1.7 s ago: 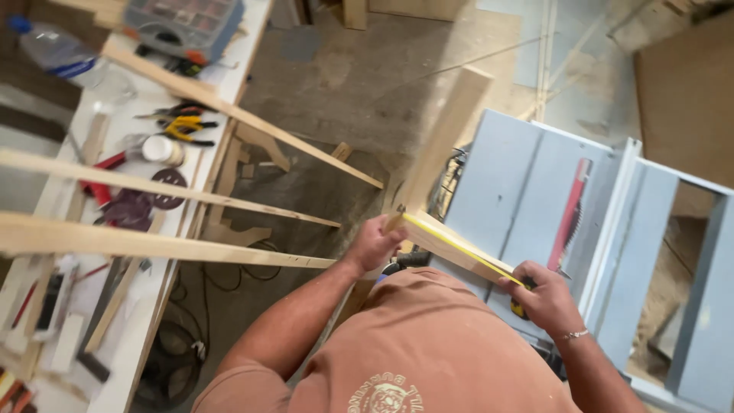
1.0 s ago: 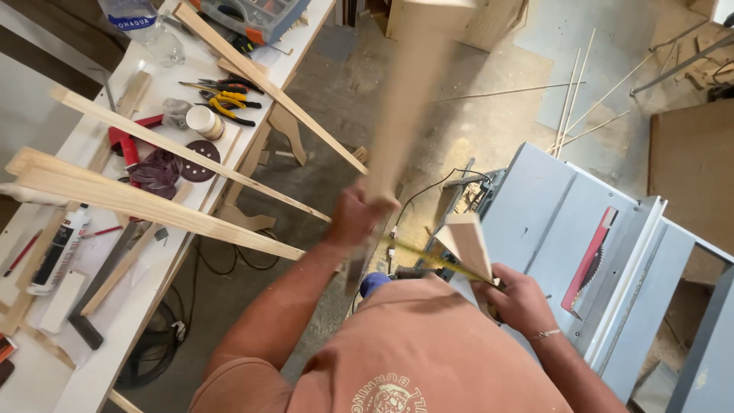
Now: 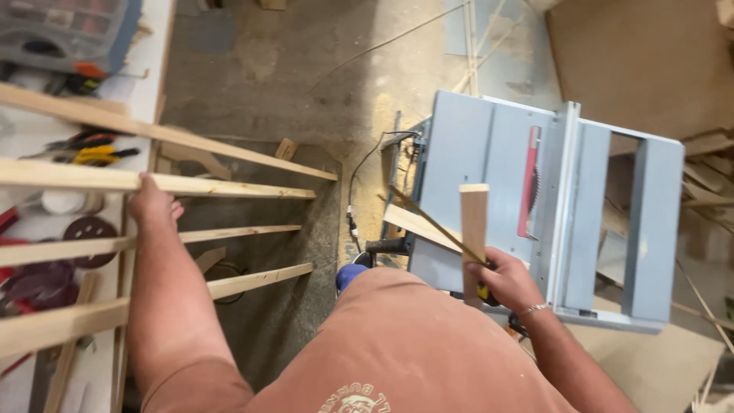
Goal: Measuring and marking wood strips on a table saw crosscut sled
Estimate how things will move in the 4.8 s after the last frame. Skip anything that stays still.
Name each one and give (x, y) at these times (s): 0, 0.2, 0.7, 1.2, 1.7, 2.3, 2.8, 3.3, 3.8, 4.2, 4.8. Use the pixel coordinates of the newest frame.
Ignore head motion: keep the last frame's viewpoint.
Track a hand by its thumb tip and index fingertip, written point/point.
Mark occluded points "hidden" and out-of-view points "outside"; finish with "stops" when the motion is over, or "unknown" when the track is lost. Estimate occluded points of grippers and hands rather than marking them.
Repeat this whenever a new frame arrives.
yellow and black tape measure: (487, 291) (480, 289) (474, 259) (511, 287) (525, 283) (447, 264) (432, 272) (517, 276) (529, 252) (486, 223) (486, 223)
long pine strip: (161, 184) (214, 192) stops
short pine strip with a knot: (474, 241) (461, 236) (421, 213) (496, 191) (488, 219) (371, 254) (347, 225) (465, 204) (426, 228) (431, 240) (447, 241)
aluminium rip fence: (562, 206) (562, 206) (562, 206) (562, 206) (562, 206) (562, 206) (562, 206) (562, 206) (562, 206) (562, 206) (536, 198)
left hand: (143, 171)/(157, 189) (220, 178)/(222, 186) (455, 233)/(456, 229) (547, 224)/(545, 221) (541, 246)/(534, 239) (417, 260)/(410, 264) (343, 232)/(378, 229) (479, 238)/(462, 214) (457, 254)/(464, 235) (449, 259)/(460, 230) (442, 268)/(447, 243)
right hand: (466, 267)/(471, 265) (459, 264)/(463, 263) (475, 224)/(468, 227) (505, 296)/(498, 278) (521, 265)/(504, 260) (445, 281)/(442, 260) (435, 284)/(430, 258) (504, 279)/(523, 267) (517, 257)/(536, 240) (529, 271)/(543, 263) (519, 327)/(513, 319)

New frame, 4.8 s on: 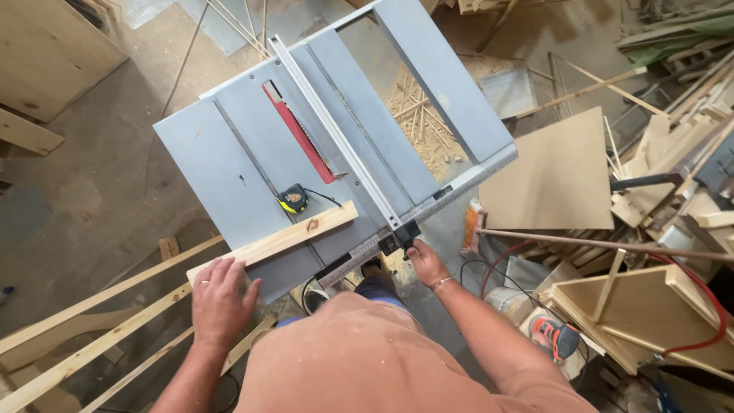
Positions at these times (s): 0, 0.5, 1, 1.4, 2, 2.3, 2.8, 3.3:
yellow and black tape measure: (292, 200) (292, 200) (292, 200) (292, 200) (292, 200) (295, 206) (282, 192) (399, 168)
aluminium rip fence: (336, 135) (335, 135) (354, 113) (449, 74) (451, 71) (452, 63) (459, 101) (459, 101)
left hand: (259, 282)/(243, 260) (268, 312)/(258, 301) (293, 293)/(284, 288) (324, 268)/(316, 264) (328, 259)/(317, 257) (309, 219)/(291, 206) (293, 205)/(281, 175) (390, 182)/(405, 158)
right hand: (409, 249)/(412, 240) (380, 231)/(398, 230) (412, 196)/(420, 196) (495, 152)/(506, 155) (502, 146)/(515, 142) (488, 158)/(509, 127) (462, 301)/(424, 292) (442, 362)/(448, 359)

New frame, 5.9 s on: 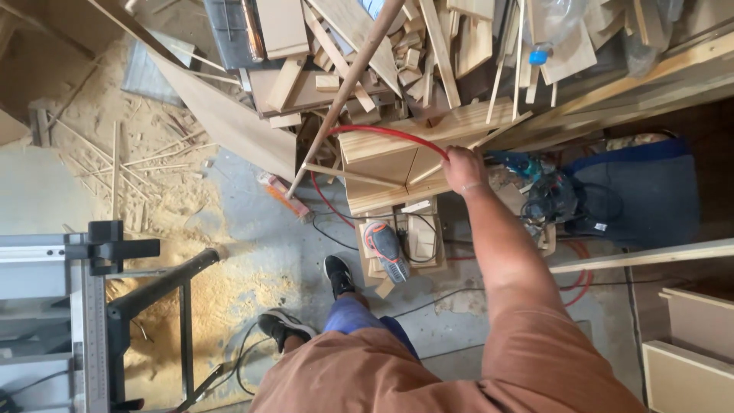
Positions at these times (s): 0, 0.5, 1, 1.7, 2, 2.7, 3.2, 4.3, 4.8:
red air hose: (396, 134) (363, 172) (345, 230) (343, 249) (344, 269) (359, 207) (350, 209) stops
wooden crosscut sled: (415, 163) (415, 163) (415, 163) (415, 163) (415, 163) (415, 163) (415, 163) (491, 189) (544, 208)
left hand: (201, 400)/(203, 391) (261, 308)/(254, 302) (307, 202)/(295, 170) (336, 298)/(331, 278) (339, 303)/(334, 284) (327, 305)/(319, 286) (319, 313)/(310, 294) (280, 343)/(267, 323) (264, 372)/(254, 350)
right hand: (442, 160)/(445, 157) (410, 190)/(403, 175) (397, 231)/(386, 219) (395, 271)/(394, 265) (411, 276)/(413, 279) (397, 256)/(396, 235) (432, 154)/(419, 160) (484, 200)/(480, 189) (548, 235)/(542, 225)

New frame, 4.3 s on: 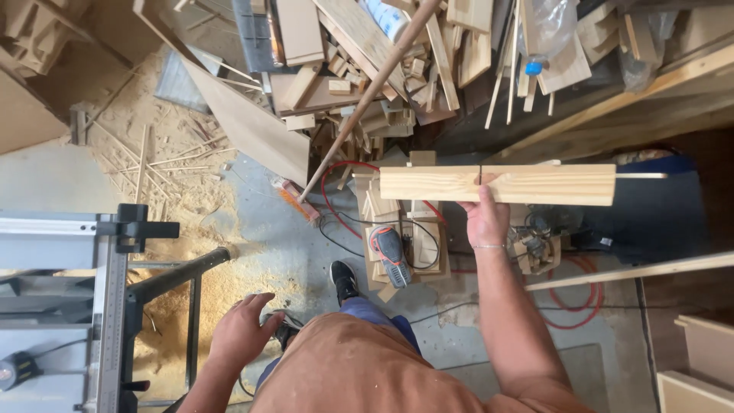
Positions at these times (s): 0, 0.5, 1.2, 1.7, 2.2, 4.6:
wooden crosscut sled: (493, 184) (538, 207) outside outside outside hidden
left hand: (283, 313)/(272, 296) (266, 340)/(258, 320) outside outside outside (45, 389)/(31, 387)
right hand: (483, 186)/(480, 178) (540, 215)/(536, 207) outside unknown

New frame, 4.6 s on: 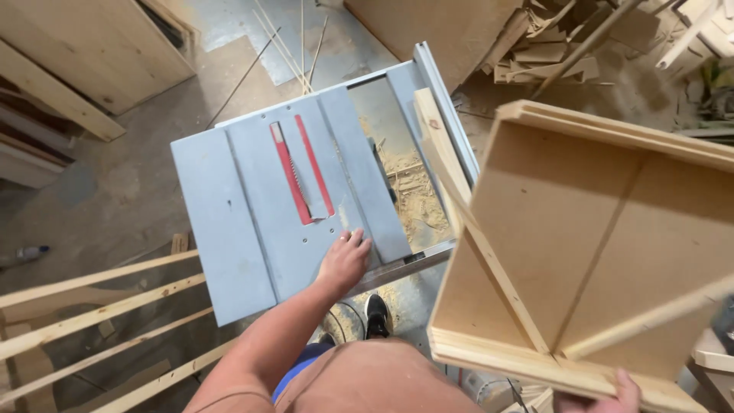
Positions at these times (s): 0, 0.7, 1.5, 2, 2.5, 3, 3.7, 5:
yellow and black tape measure: hidden (259, 375) (239, 312) (231, 272) (227, 264) (229, 270) (233, 268) hidden
wooden crosscut sled: hidden (319, 260) (290, 205) (287, 168) (285, 159) (280, 158) (287, 159) (274, 148)
left hand: (367, 257)/(366, 246) (267, 381)/(253, 350) (244, 306)/(240, 300) (243, 268)/(231, 259) (239, 261)/(229, 254) (241, 266)/(229, 250) (241, 268)/(233, 256) (233, 245)/(224, 241)

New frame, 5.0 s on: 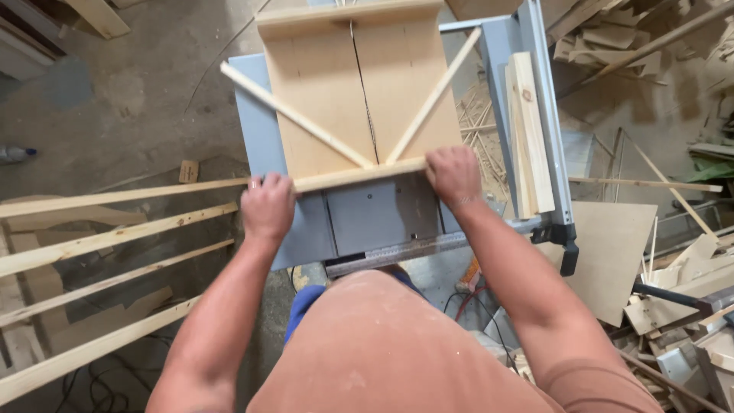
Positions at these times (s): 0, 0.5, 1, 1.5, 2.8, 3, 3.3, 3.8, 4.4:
yellow and black tape measure: hidden hidden hidden hidden (296, 259) (284, 250) (327, 224) (317, 224) (317, 224)
wooden crosscut sled: (361, 94) (371, 127) (371, 133) (358, 61) (374, 148) (374, 154) (383, 153) (362, 134) (362, 134)
left hand: (295, 193)/(287, 189) (305, 230)/(296, 224) (298, 228)/(295, 227) (298, 145)/(283, 142) (310, 258)/(303, 244) (305, 245)/(294, 237) (338, 228)/(326, 221) (272, 297)/(261, 297) outside
right hand: (425, 170)/(432, 168) (438, 203)/(443, 200) (434, 204)/(439, 200) (426, 129)/(431, 120) (438, 231)/(441, 213) (436, 232)/(440, 214) (410, 240)/(407, 223) (360, 247)/(345, 226) (309, 267)/(299, 251)

